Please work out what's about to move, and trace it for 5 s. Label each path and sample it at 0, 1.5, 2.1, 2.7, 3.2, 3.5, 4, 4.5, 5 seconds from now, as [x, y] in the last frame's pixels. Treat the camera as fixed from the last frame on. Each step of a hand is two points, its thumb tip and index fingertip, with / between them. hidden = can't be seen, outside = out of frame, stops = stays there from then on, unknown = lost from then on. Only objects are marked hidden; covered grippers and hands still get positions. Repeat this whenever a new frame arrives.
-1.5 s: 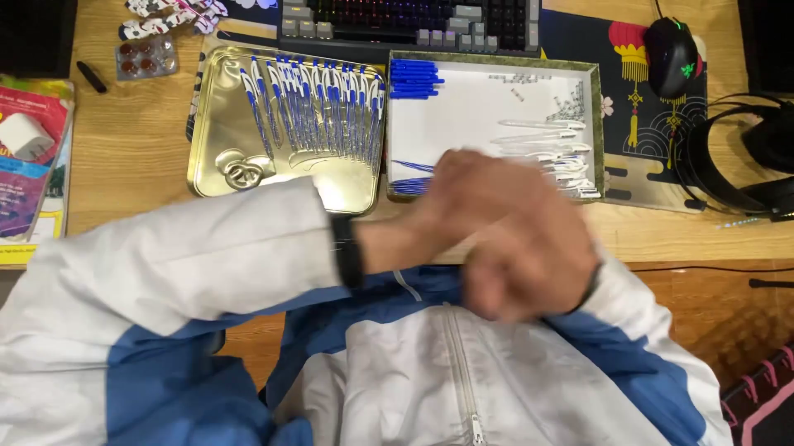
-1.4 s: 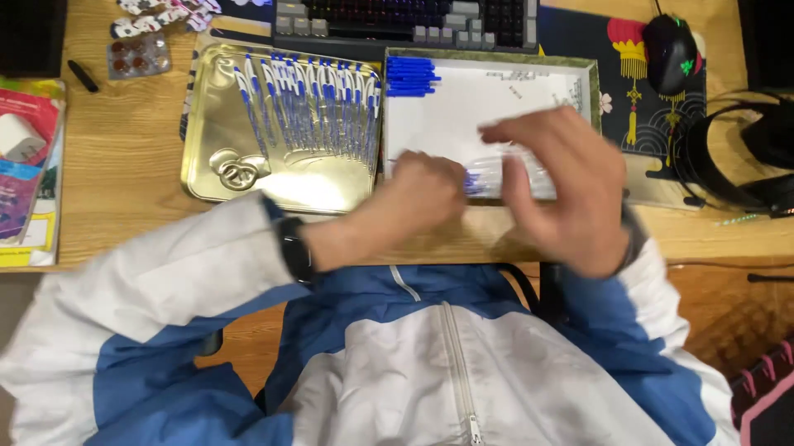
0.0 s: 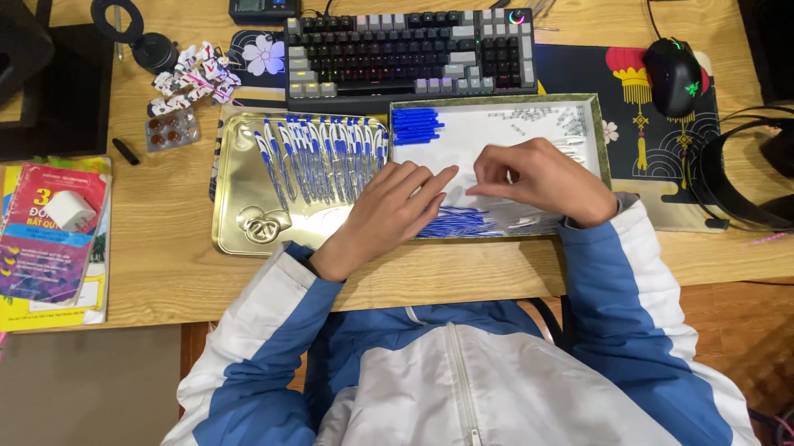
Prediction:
clear pen barrel with white clip: hidden [482, 182] [480, 181] [478, 179] [477, 175] [476, 175] [473, 175] [469, 171] [465, 163]
left hand: [441, 193]/[454, 174] [436, 191]/[443, 185] [432, 191]/[441, 185] [432, 188]/[436, 186] [433, 187]/[434, 187] [432, 187]/[436, 185] [432, 186]/[433, 185] [429, 188]/[433, 184] [421, 180]/[428, 175]
right hand: [478, 193]/[475, 180] [543, 134]/[541, 128] [558, 129]/[549, 126] [566, 126]/[559, 117] [565, 126]/[561, 118] [565, 131]/[561, 123] [563, 131]/[562, 127] [573, 120]/[574, 114] [507, 149]/[489, 143]

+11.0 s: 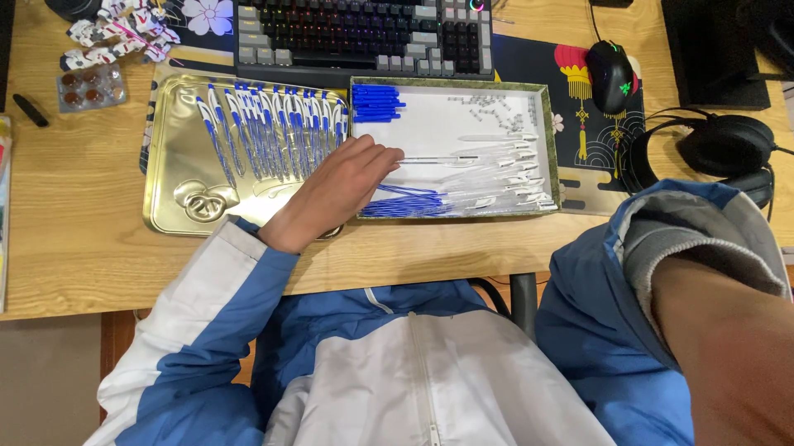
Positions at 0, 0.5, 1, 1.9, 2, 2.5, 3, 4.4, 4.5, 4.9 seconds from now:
clear pen barrel with white clip: [434, 160] [433, 159] [393, 125] [413, 154] [418, 151] [416, 147] [415, 143] [412, 139] stops
left hand: [390, 167]/[399, 167] [389, 166]/[398, 165] [378, 156]/[384, 147] [383, 159]/[381, 167] [385, 160]/[385, 164] [384, 158]/[393, 158] [383, 158]/[392, 155] [379, 158]/[389, 149] stops

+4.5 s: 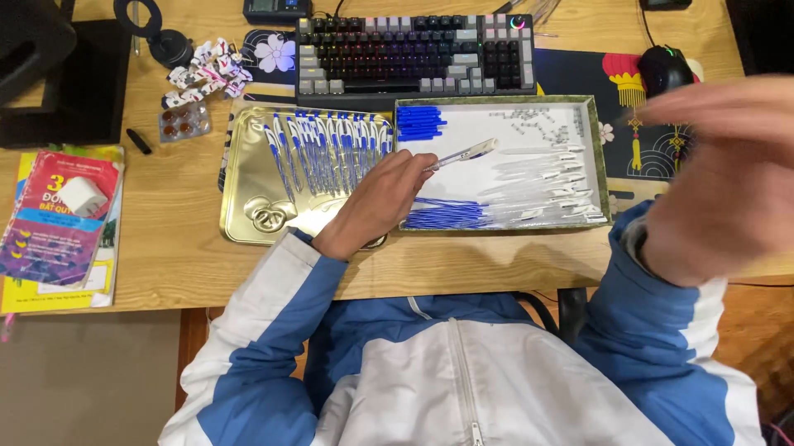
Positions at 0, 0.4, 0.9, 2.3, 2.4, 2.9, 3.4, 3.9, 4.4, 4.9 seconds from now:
thin blue ink refill: hidden hidden hidden [584, 127] [584, 127] [574, 109] [578, 116] [536, 129] [494, 146] hidden
right hand: [780, 190]/[719, 176] [457, 203]/[463, 191] [439, 219]/[443, 217] [590, 130]/[587, 124] [594, 124]/[591, 123] [602, 106]/[575, 108] [605, 106]/[575, 113] [554, 117]/[537, 127] [514, 135]/[502, 141] [456, 186]/[447, 173]

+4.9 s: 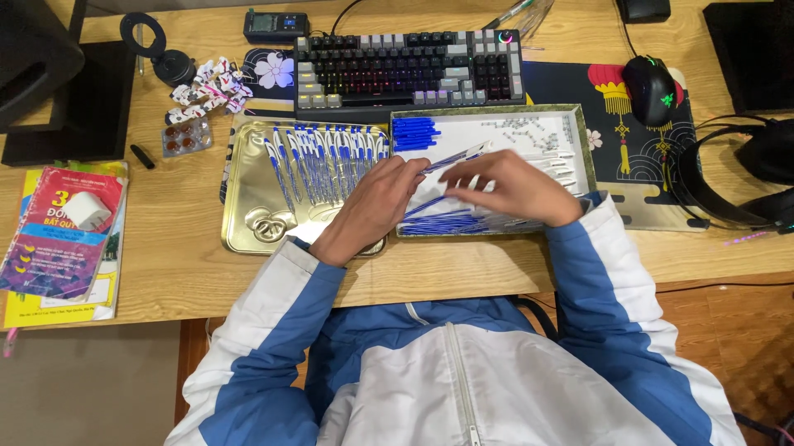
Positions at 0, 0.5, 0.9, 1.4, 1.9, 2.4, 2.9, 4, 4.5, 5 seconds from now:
blue pen plunger: hidden hidden hidden hidden hidden hidden hidden [495, 96] [508, 131] [508, 129]
right hand: [448, 190]/[439, 177] [427, 218]/[420, 214] [427, 201]/[419, 177] [429, 199]/[422, 194] [428, 202]/[425, 198] [422, 220]/[426, 219] [437, 187]/[421, 156] [483, 115]/[486, 93] [489, 132]/[498, 125] [492, 134]/[489, 130]

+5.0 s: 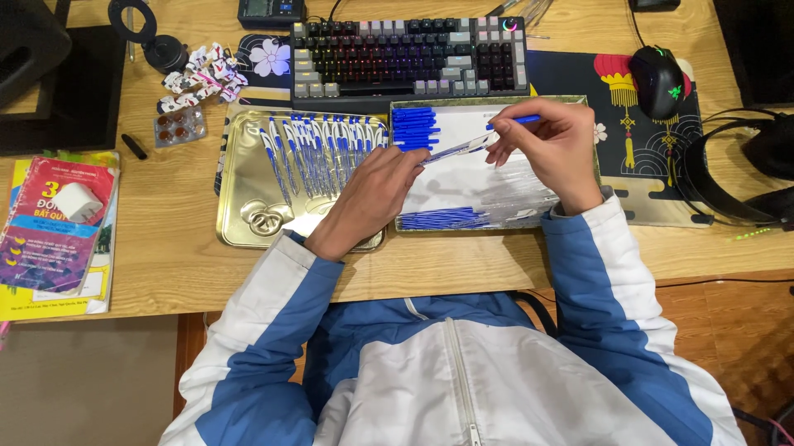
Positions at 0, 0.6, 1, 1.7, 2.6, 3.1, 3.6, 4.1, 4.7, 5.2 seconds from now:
clear pen barrel with white clip: [457, 150] [457, 153] [460, 147] [459, 154] [461, 168] [462, 166] [466, 171] [300, 91] [268, 158] [274, 152]
blue pen plunger: [514, 121] [518, 130] [524, 130] [485, 148] [484, 167] [484, 163] [495, 167] [296, 54] [260, 132] [265, 129]
left hand: [420, 170]/[432, 158] [417, 167]/[429, 159] [414, 166]/[428, 158] [415, 173]/[435, 166] [421, 171]/[432, 170] [426, 175]/[430, 176] [429, 180]/[435, 176] [316, 139]/[315, 119] [274, 179]/[258, 157] [274, 171]/[271, 160]
right hand: [496, 126]/[494, 121] [497, 132]/[498, 130] [505, 133]/[505, 128] [490, 138]/[459, 122] [503, 150]/[458, 169] [500, 163]/[454, 158] [466, 185]/[459, 168] [467, 153]/[444, 128] [452, 159]/[444, 170] [468, 156]/[475, 166]

